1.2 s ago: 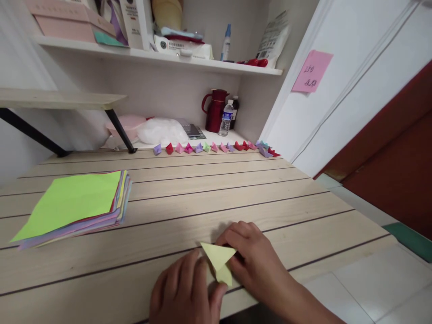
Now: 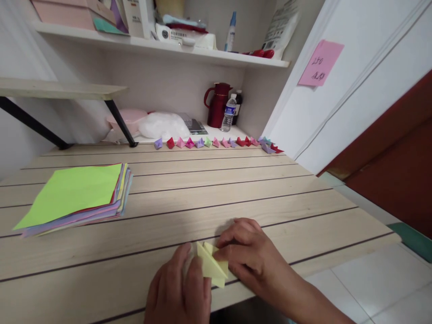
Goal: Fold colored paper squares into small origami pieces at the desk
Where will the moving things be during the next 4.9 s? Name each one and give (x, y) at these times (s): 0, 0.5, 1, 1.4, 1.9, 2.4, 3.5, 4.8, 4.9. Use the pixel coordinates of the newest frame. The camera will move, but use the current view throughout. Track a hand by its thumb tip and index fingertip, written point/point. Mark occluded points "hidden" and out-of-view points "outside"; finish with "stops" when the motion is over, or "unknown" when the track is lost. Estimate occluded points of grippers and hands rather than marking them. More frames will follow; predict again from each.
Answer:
pale yellow folded paper: (213, 264) (219, 262) (223, 268) (223, 274) (229, 259) (227, 257) (227, 255) (235, 274) (234, 276)
left hand: (197, 271)/(200, 260) (198, 278)/(211, 267) (203, 284)/(210, 262) (192, 301)/(216, 277) (211, 291)/(225, 260) (207, 287)/(224, 254) (203, 289)/(227, 255) (205, 304)/(235, 276) (207, 305)/(235, 276)
right hand: (227, 254)/(214, 263) (233, 248)/(213, 248) (237, 265)/(222, 266) (241, 266)/(230, 262) (250, 288)/(233, 257) (247, 302)/(231, 264) (251, 294)/(231, 275) (254, 298)/(236, 265) (253, 300)/(235, 268)

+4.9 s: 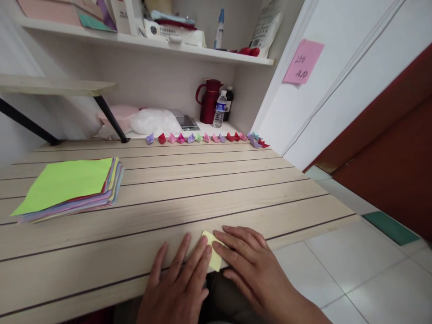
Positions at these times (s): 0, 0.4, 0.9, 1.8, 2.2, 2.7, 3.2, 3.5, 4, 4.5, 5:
left hand: (189, 276)/(213, 251) (189, 279)/(213, 254) (201, 273)/(212, 255) (196, 262)/(202, 232) (200, 265)/(207, 252) (199, 261)/(205, 255) (194, 254)/(198, 258) (195, 251)/(197, 252) (197, 253)/(199, 256) (186, 264)/(203, 256) (200, 252)/(202, 256)
right hand: (227, 269)/(212, 244) (233, 275)/(214, 254) (221, 265)/(213, 249) (229, 275)/(211, 256) (222, 265)/(214, 251) (220, 251)/(214, 250) (217, 241)/(219, 246) (213, 239)/(218, 245) (221, 239)/(220, 241) (226, 248)/(207, 246) (219, 244)/(216, 250)

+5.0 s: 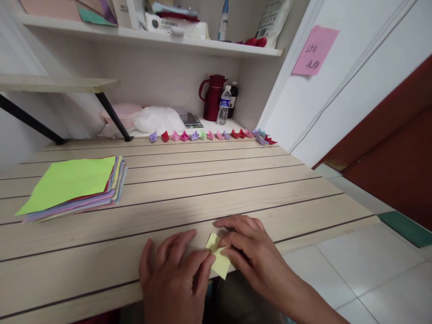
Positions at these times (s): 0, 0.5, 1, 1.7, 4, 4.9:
pale yellow folded paper: (218, 256) (218, 255) (218, 256) (216, 251) (223, 255) (212, 262)
left hand: (205, 254)/(208, 259) (204, 252)/(206, 262) (204, 249)/(202, 252) (195, 246)/(203, 236) unknown
right hand: (226, 247)/(223, 253) (225, 240)/(229, 249) (220, 237)/(228, 246) (246, 264)/(229, 237) (250, 259)/(238, 243) (229, 270)/(215, 259)

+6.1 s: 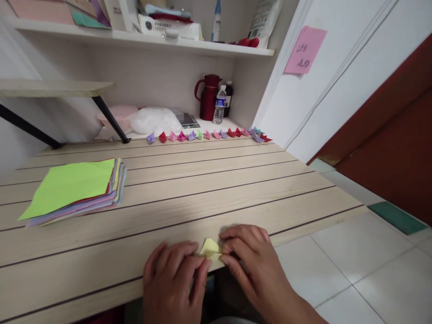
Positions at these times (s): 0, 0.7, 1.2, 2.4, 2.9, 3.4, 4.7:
pale yellow folded paper: (211, 248) (210, 249) (208, 255) (209, 250) (207, 248) (206, 249) (208, 198)
left hand: (201, 263)/(205, 264) (201, 256)/(196, 255) (196, 255)/(185, 256) unknown
right hand: (225, 252)/(223, 257) (216, 245)/(223, 249) (220, 248)/(202, 245) (224, 275)/(207, 255) (239, 275)/(213, 255) (233, 273)/(213, 256) (218, 189)/(219, 193)

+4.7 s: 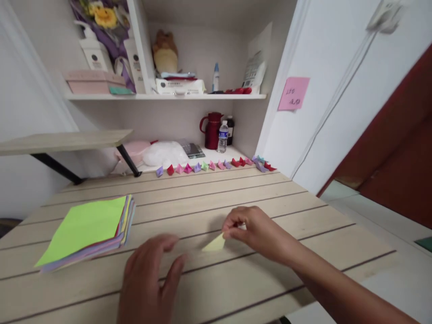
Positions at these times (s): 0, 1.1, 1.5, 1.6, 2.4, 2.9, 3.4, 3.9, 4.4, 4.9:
pale yellow folded paper: (215, 243) (196, 197) (200, 198) (199, 199) (199, 202) (201, 201) (200, 206) (200, 208) (200, 210) (195, 210)
left hand: (184, 256)/(181, 242) (193, 198)/(192, 208) (197, 202)/(197, 214) (197, 202)/(196, 215) (191, 201)/(189, 204) (193, 204)/(193, 206) (197, 205)/(198, 209) (197, 207)/(200, 210) (199, 215)/(200, 209) (197, 210)/(199, 219)
right hand: (225, 233)/(226, 237) (204, 192)/(201, 191) (200, 197)/(204, 204) (200, 197)/(203, 204) (201, 199)/(205, 206) (202, 197)/(204, 204) (200, 200)/(201, 208) (201, 203)/(202, 209) (199, 206)/(201, 212) (200, 202)/(199, 199)

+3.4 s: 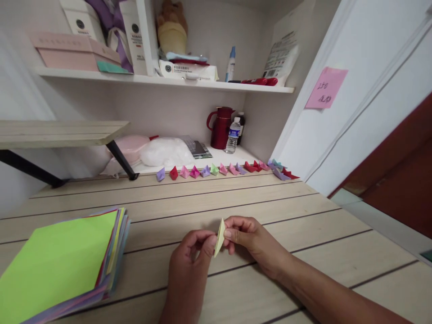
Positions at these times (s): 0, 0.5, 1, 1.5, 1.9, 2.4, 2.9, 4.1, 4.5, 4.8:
pale yellow folded paper: (220, 238) (219, 238) (218, 240) (211, 238) (215, 235) (217, 237) (219, 235) (208, 227) (213, 231) (215, 230)
left hand: (216, 236)/(217, 240) (216, 237)/(218, 239) (216, 246)/(216, 236) (214, 240)/(217, 254) (210, 243)/(212, 237) (222, 241)/(222, 237) (216, 232)/(223, 233) (205, 228)/(204, 217) (213, 232)/(212, 216) (218, 234)/(212, 224)
right hand: (224, 230)/(220, 239) (222, 233)/(221, 239) (219, 236)/(219, 243) (222, 232)/(217, 224) (215, 248)/(218, 235) (228, 243)/(224, 242) (229, 235)/(216, 232) (215, 252)/(216, 232) (215, 250)/(222, 242) (214, 252)/(220, 245)

